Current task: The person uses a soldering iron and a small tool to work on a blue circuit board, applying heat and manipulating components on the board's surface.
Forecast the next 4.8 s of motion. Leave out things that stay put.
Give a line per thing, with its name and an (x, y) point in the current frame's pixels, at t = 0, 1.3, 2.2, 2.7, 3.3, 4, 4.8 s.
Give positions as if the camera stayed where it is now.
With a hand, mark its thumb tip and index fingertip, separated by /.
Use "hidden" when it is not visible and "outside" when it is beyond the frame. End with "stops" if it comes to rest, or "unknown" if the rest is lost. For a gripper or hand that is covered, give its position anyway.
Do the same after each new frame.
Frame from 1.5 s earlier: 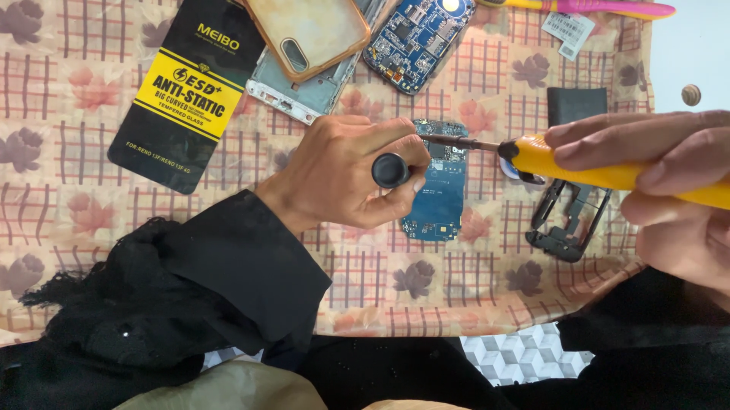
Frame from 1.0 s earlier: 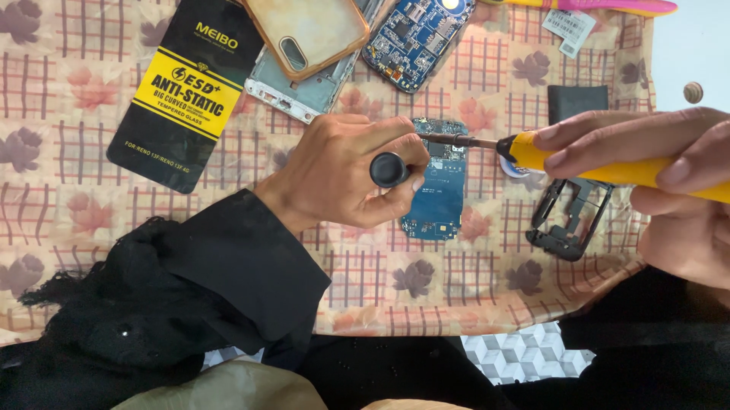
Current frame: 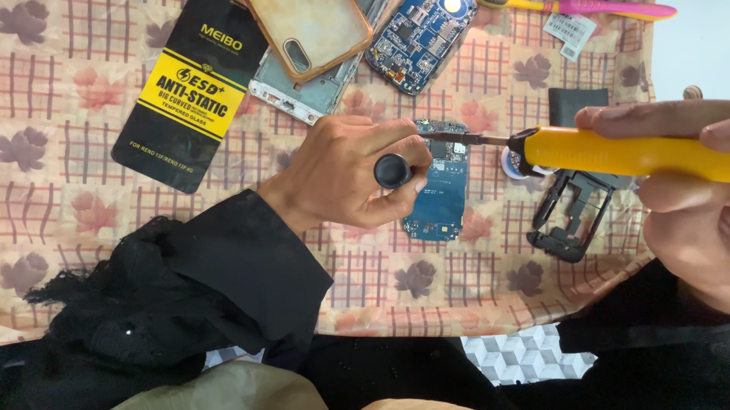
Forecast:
yellow soldering iron: (605, 153) (600, 154) (601, 154) (601, 162) (618, 141) outside (690, 154)
right hand: (645, 141)/(622, 147) (647, 168)/(648, 129) (650, 166)/(631, 143) (638, 179)/(625, 160) (661, 141)/(626, 128) (695, 139)/(666, 123) (693, 146)/(677, 127)

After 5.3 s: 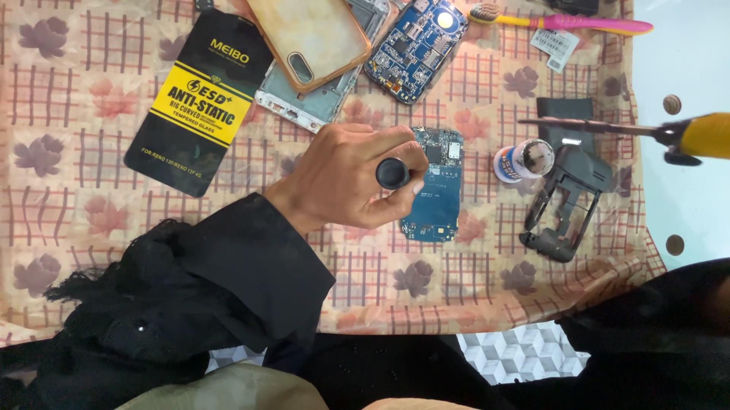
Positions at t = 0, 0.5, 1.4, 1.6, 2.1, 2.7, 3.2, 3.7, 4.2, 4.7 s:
yellow soldering iron: (705, 136) (609, 161) (597, 171) (596, 172) (597, 176) (598, 179) (594, 172) stops
right hand: (672, 152)/(666, 135) (651, 170)/(648, 152) (642, 191)/(636, 150) (642, 188)/(628, 149) (638, 201)/(626, 161) (645, 205)/(645, 164) (641, 206)/(640, 159) (637, 202)/(637, 159) (636, 208)/(630, 165) (628, 204)/(621, 162)

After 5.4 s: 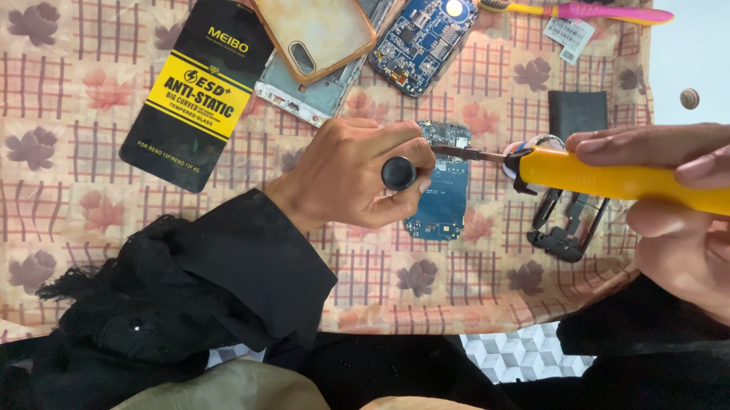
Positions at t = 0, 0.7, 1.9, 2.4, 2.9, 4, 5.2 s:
right hand: (655, 218)/(644, 173) (642, 214)/(636, 167) (643, 224)/(639, 171) (627, 227)/(643, 187) (654, 212)/(660, 167) (636, 225)/(634, 196) (632, 219)/(631, 186)

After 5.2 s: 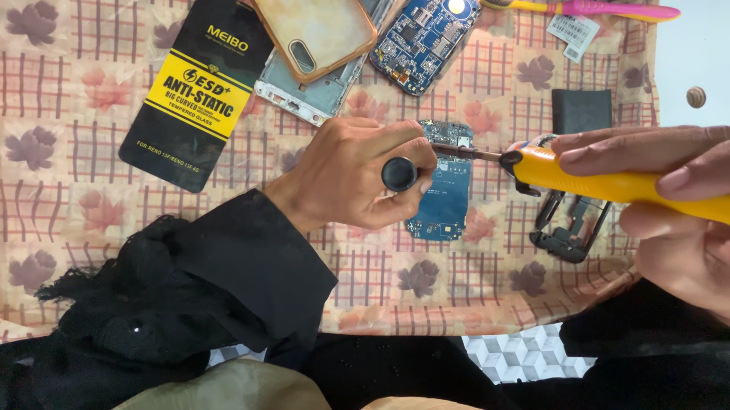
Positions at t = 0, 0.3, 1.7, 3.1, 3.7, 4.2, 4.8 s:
right hand: (636, 220)/(636, 187) (635, 218)/(624, 189) (645, 232)/(634, 192) (636, 244)/(650, 200) (648, 241)/(650, 204) (651, 243)/(653, 209) (651, 237)/(656, 204)

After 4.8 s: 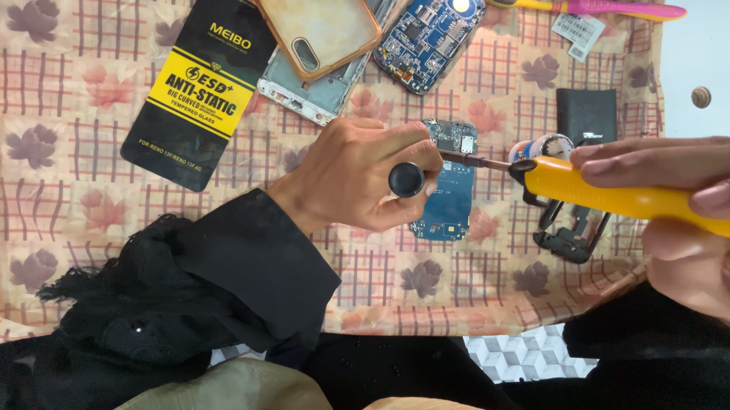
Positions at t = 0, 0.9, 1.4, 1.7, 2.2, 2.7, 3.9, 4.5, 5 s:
right hand: (655, 238)/(660, 205) (663, 235)/(664, 197) (646, 243)/(657, 206) (666, 226)/(650, 181) (653, 241)/(657, 206) (656, 241)/(666, 204) (643, 251)/(647, 208) (642, 242)/(652, 199) (636, 243)/(646, 200)

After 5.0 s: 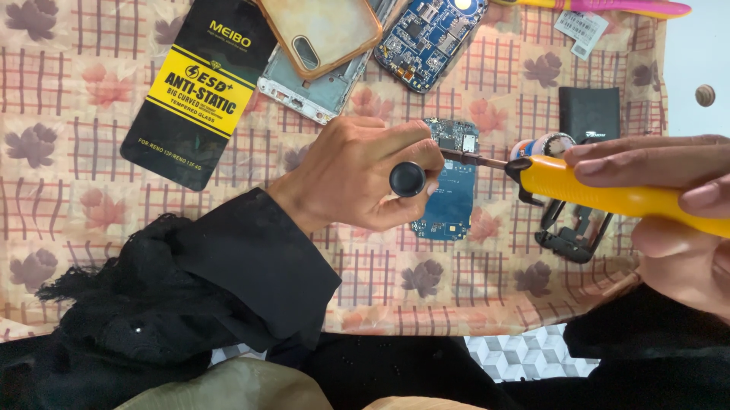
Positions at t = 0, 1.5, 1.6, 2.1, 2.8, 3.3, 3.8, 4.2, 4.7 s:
right hand: (640, 242)/(651, 199) (643, 238)/(651, 198) (641, 227)/(643, 182) (646, 228)/(652, 186) (645, 231)/(644, 193) (636, 237)/(651, 193) (639, 223)/(642, 180) (665, 213)/(649, 177) (653, 208)/(643, 176)

